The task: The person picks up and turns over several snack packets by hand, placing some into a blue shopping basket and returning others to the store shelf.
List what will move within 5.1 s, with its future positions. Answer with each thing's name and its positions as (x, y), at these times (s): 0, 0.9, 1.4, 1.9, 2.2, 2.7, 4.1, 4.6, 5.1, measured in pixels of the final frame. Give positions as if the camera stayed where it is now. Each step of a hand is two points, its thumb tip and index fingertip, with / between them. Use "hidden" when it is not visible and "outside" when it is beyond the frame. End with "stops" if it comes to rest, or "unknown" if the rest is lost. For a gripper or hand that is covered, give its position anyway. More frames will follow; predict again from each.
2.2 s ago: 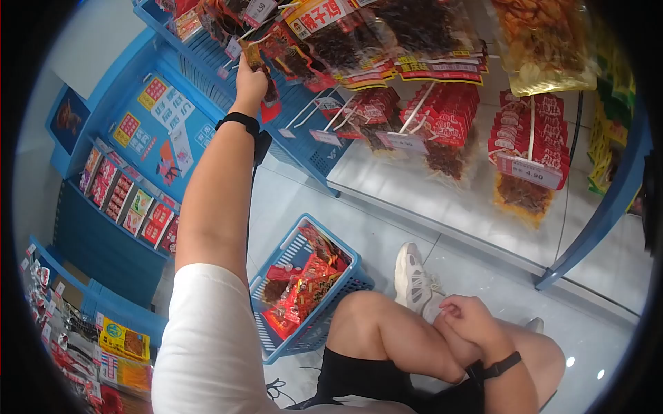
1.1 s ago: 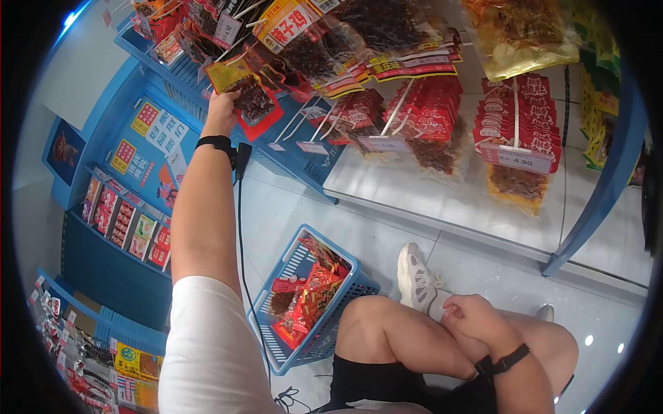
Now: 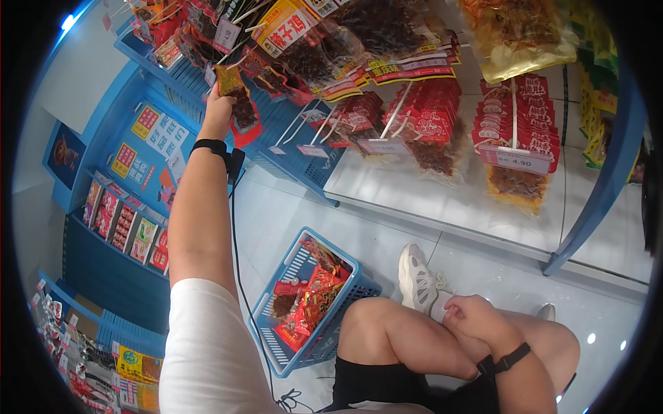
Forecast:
red and yellow spicy chicken packet: (240, 105) (242, 105) (246, 104) (254, 101) (274, 78) hidden hidden hidden (268, 90)
red and yellow spicy chicken packet: hidden hidden hidden hidden hidden hidden (272, 300) (433, 331) (425, 339)
red and yellow spicy chicken packet: hidden hidden hidden hidden hidden hidden (256, 332) (386, 335) (391, 336)
red and yellow spicy chicken packet: hidden hidden hidden hidden hidden hidden (252, 343) (379, 339) (382, 340)
left hand: (236, 100)/(234, 76) (239, 93)/(232, 69) (240, 89)/(233, 69) (249, 85)/(241, 67) (269, 77)/(253, 56) (285, 90)/(272, 69) (246, 304)/(254, 305) (420, 301)/(427, 293) (411, 312)/(416, 302)

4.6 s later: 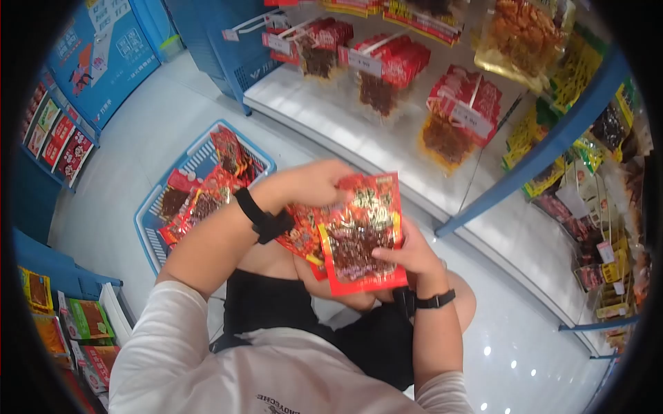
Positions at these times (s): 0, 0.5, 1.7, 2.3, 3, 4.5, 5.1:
red and yellow spicy chicken packet: (362, 234) (347, 246) (394, 200) (424, 194) (404, 203) (399, 207) (406, 204)
red and yellow spicy chicken packet: (311, 233) (308, 239) (378, 191) (366, 180) (365, 184) stops
red and yellow spicy chicken packet: (302, 236) (298, 242) (365, 176) (349, 172) (353, 172) (349, 175) (346, 173)
left hand: (353, 201)/(359, 197) (338, 214)/(342, 206) (364, 184)/(373, 183) (355, 177)/(360, 175) (362, 187)/(367, 187) (361, 188)/(365, 190) (356, 185)/(361, 185)
right hand: (375, 256)/(375, 215) (353, 251)/(350, 220) (403, 205)/(411, 190) (432, 202)/(438, 193) (422, 208)/(425, 196) (411, 206)/(415, 196) (421, 203)/(425, 192)

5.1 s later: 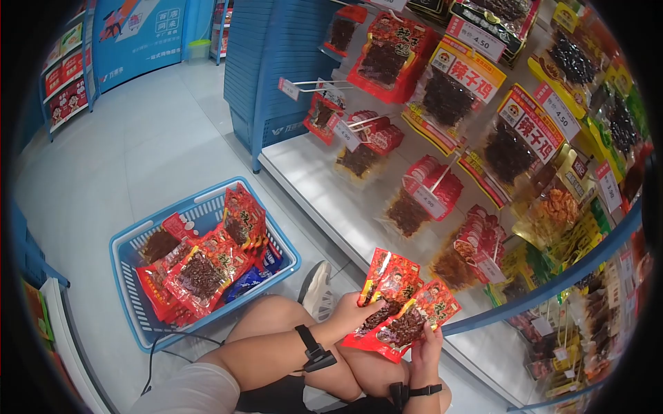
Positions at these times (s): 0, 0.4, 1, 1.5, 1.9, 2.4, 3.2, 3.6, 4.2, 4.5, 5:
red and yellow spicy chicken packet: (412, 321) (419, 319) (420, 317) (438, 332) (464, 361) (472, 361) (413, 325) (401, 322) (450, 336) (450, 327) (449, 327)
red and yellow spicy chicken packet: (385, 303) (386, 305) (386, 308) (389, 314) (387, 317) (386, 316) (387, 313) (384, 307) (422, 352) stops
red and yellow spicy chicken packet: (373, 290) (374, 291) (374, 286) (377, 282) (382, 281) (384, 277) (381, 284) (378, 283) (393, 298) (329, 298) (335, 290)
left hand: (382, 305)/(383, 302) (382, 306)/(382, 302) (383, 299)/(386, 293) (380, 296)/(381, 292) (379, 299)/(380, 295) (377, 298)/(377, 294) (386, 308)/(387, 300) (386, 308)/(386, 297) (388, 307)/(392, 298) (350, 304)/(347, 316) (363, 309)/(356, 321)
right hand: (427, 323)/(429, 313) (433, 322)/(436, 311) (438, 322)/(438, 315) (455, 327)/(449, 320) (463, 336)/(461, 348) (461, 344)/(457, 351) (445, 323)/(436, 322) (432, 321)/(424, 319) (447, 330)/(434, 326) (440, 327)/(424, 322) (441, 325)/(424, 322)

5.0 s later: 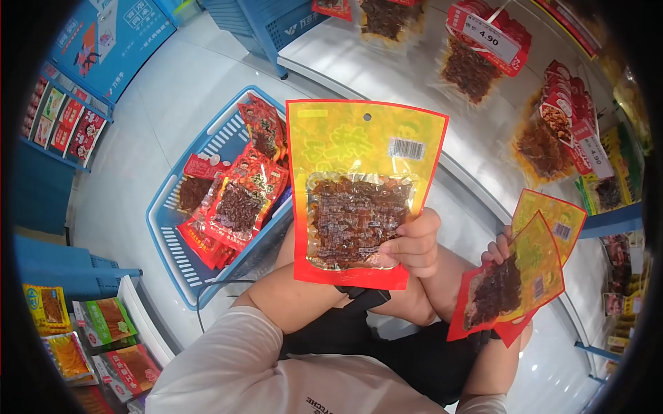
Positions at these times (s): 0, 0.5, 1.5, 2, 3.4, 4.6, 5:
red and yellow spicy chicken packet: (544, 243) (471, 257) (456, 233) (472, 228) (453, 229) (454, 225) (471, 219)
red and yellow spicy chicken packet: (508, 282) (476, 261) (454, 238) (479, 221) (445, 243) (449, 231) (472, 229)
red and yellow spicy chicken packet: (357, 194) (393, 201) (461, 224) (452, 240) outside outside outside
left hand: (409, 224)/(401, 243) (421, 192)/(415, 221) (448, 207)/(438, 207) (450, 211)/(441, 212) unknown
right hand: (534, 239)/(512, 232) (497, 225)/(490, 225) (492, 225)/(480, 217) (494, 227)/(478, 217) (464, 229)/(462, 216) (461, 223)/(457, 211) (479, 218)/(474, 205)

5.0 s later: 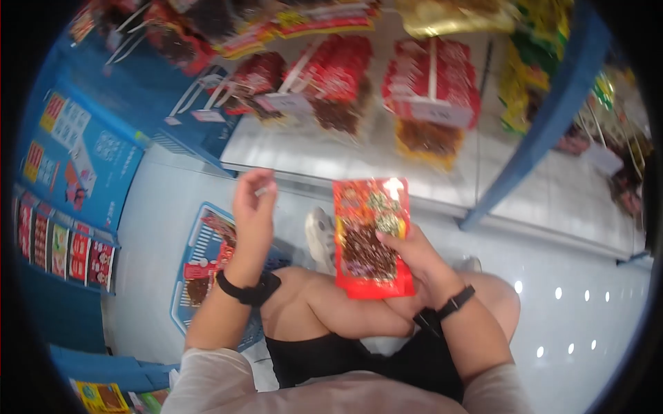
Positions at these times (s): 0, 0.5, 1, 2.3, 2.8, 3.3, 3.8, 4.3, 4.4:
red and yellow spicy chicken packet: (373, 238) (394, 217) (376, 225) (288, 245) (285, 245) (304, 242) (275, 227) (161, 103) (155, 86)
red and yellow spicy chicken packet: (383, 244) (401, 229) (388, 230) (435, 273) (446, 278) (449, 269) (386, 281) (361, 291) (359, 294)
left hand: (274, 186)/(270, 174) (376, 234)/(376, 220) (368, 241)/(370, 223) (318, 240)/(327, 265) (319, 252)/(325, 270) (335, 263)/(334, 274) (279, 206)/(295, 211) (154, 108)/(160, 100) (146, 91)/(153, 87)
right hand: (378, 234)/(374, 224) (405, 223)/(406, 204) (394, 231)/(395, 213) (431, 237)/(431, 252) (437, 248)/(436, 257) (425, 258)/(440, 273) (392, 234)/(378, 246) (365, 275)/(360, 270) (363, 278)/(356, 274)

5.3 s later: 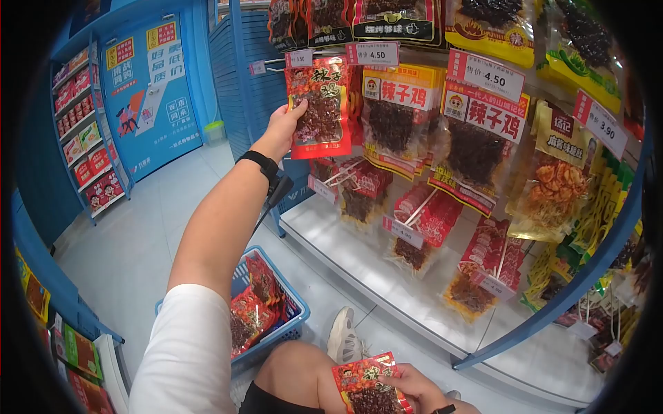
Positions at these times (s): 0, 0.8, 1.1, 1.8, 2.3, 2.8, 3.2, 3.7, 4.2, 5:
red and yellow spicy chicken packet: (319, 107) (338, 105) (343, 107) stops
red and yellow spicy chicken packet: (371, 389) (374, 391) (372, 388) (378, 386) (419, 369) (412, 352) (396, 361) (396, 360) (395, 367) (415, 344)
left hand: (306, 100)/(307, 101) (334, 107)/(321, 90) (359, 107)/(337, 83) (348, 194)/(348, 179) (389, 386)/(395, 367) (381, 364)/(382, 352) (385, 369)/(390, 358) (383, 371)/(391, 361) (379, 381)/(392, 366) (381, 367)/(390, 357)
right hand: (380, 379)/(373, 375) (380, 378)/(373, 374) (380, 378)/(373, 374) (389, 368)/(384, 363) (443, 359)/(440, 352) (423, 361)/(429, 347) (409, 367)/(410, 354) (409, 366)/(408, 356) (413, 378)/(405, 366) (412, 370)/(420, 352)

